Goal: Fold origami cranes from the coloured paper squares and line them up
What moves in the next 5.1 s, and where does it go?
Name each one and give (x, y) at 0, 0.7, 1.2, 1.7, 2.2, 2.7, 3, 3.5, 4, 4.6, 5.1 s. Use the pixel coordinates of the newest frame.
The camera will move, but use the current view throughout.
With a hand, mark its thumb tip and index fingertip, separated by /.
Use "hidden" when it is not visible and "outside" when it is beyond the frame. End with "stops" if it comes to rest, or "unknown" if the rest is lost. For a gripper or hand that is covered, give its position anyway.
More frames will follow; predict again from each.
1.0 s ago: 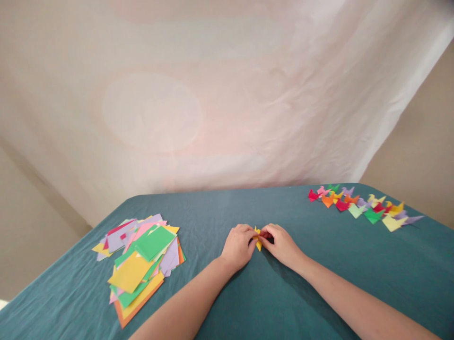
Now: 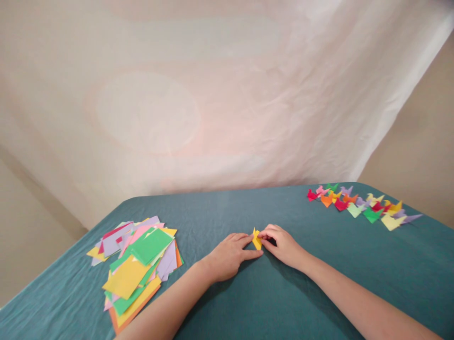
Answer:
left hand: (245, 258)/(265, 254) (244, 253)/(261, 242) (244, 254)/(261, 242) (243, 252)/(261, 238) (245, 254)/(261, 243) stops
right hand: (263, 241)/(258, 241) (265, 247)/(257, 240) (263, 243)/(259, 245) (261, 238)/(262, 244) (260, 236)/(262, 242) (260, 236)/(262, 241) (260, 237)/(262, 240) (260, 237)/(262, 236) (269, 240)/(260, 241) (268, 245)/(260, 248) (273, 249)/(259, 247)

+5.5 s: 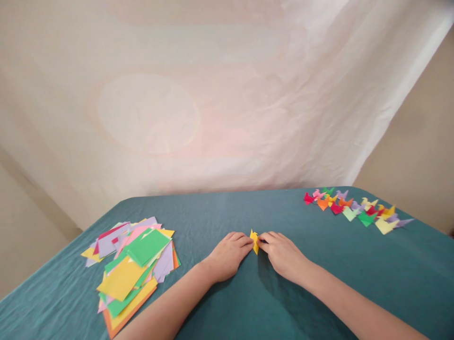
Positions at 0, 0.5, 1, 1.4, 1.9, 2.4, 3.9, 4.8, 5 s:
left hand: (246, 256)/(259, 248) (246, 255)/(258, 247) (248, 254)/(259, 247) (251, 254)/(260, 248) (248, 258)/(263, 254) (246, 263)/(263, 255) (244, 259)/(258, 256) (248, 250)/(253, 241) (245, 248)/(250, 245)
right hand: (268, 248)/(257, 248) (263, 245)/(255, 243) (260, 243)/(255, 241) (263, 244)/(255, 243) (262, 245)/(253, 240) (265, 243)/(252, 240) (258, 241)/(257, 241) (257, 246)/(252, 243) (254, 248)/(253, 241)

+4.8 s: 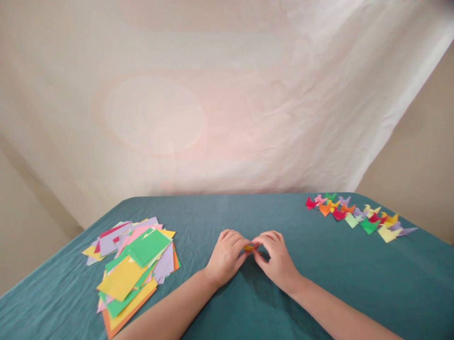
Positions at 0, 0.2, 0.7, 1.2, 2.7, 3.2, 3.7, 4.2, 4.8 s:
left hand: (248, 254)/(254, 245) (246, 252)/(251, 249) (247, 249)/(249, 248) (244, 250)/(251, 247) (253, 252)/(254, 253) (250, 248)/(251, 250) (250, 245)/(250, 248) stops

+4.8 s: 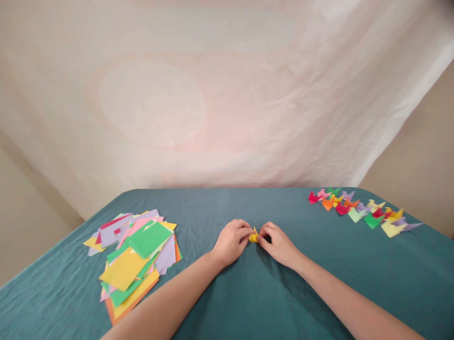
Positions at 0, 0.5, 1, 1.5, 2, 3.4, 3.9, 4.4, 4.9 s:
left hand: (249, 237)/(256, 235) (250, 246)/(259, 242) (250, 248)/(259, 244) (251, 247)/(259, 244) (252, 247)/(259, 246) (251, 246)/(255, 245) (248, 247)/(251, 245) stops
right hand: (260, 237)/(260, 242) (258, 236)/(261, 242) (257, 237)/(261, 241) (258, 238)/(261, 240) (259, 238)/(259, 239) (263, 247)/(257, 244) (264, 247)/(257, 243) (265, 247)/(257, 242) (262, 243)/(255, 240)

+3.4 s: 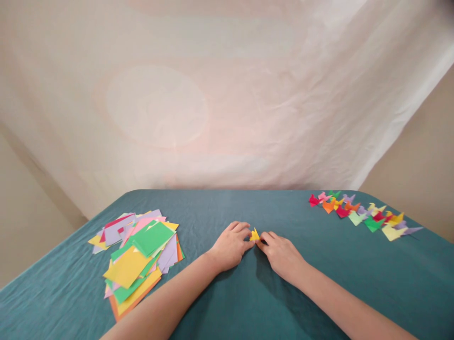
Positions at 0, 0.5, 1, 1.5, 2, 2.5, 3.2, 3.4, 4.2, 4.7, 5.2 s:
left hand: (251, 246)/(255, 246) (248, 247)/(252, 246) (249, 247)/(253, 245) (249, 248)/(251, 245) (249, 249)/(252, 245) (250, 249)/(254, 246) (248, 247)/(254, 244) (247, 241)/(253, 235) (251, 242)/(256, 232) (250, 243)/(253, 243) (249, 243)/(253, 242)
right hand: (264, 248)/(257, 245) (265, 247)/(257, 244) (265, 248)/(258, 243) (262, 244)/(255, 240) (259, 240)/(255, 238) (269, 242)/(256, 235) (265, 237)/(256, 232) (260, 239)/(257, 233) (261, 243)/(260, 244) (258, 244)/(257, 245) (256, 242)/(257, 245)

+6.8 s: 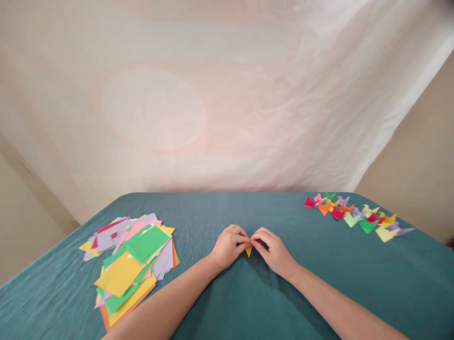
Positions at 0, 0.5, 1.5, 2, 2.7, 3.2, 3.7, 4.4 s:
left hand: (252, 244)/(255, 246) (253, 243)/(255, 247) (252, 241)/(253, 247) (250, 237)/(251, 243) (249, 237)/(251, 241) stops

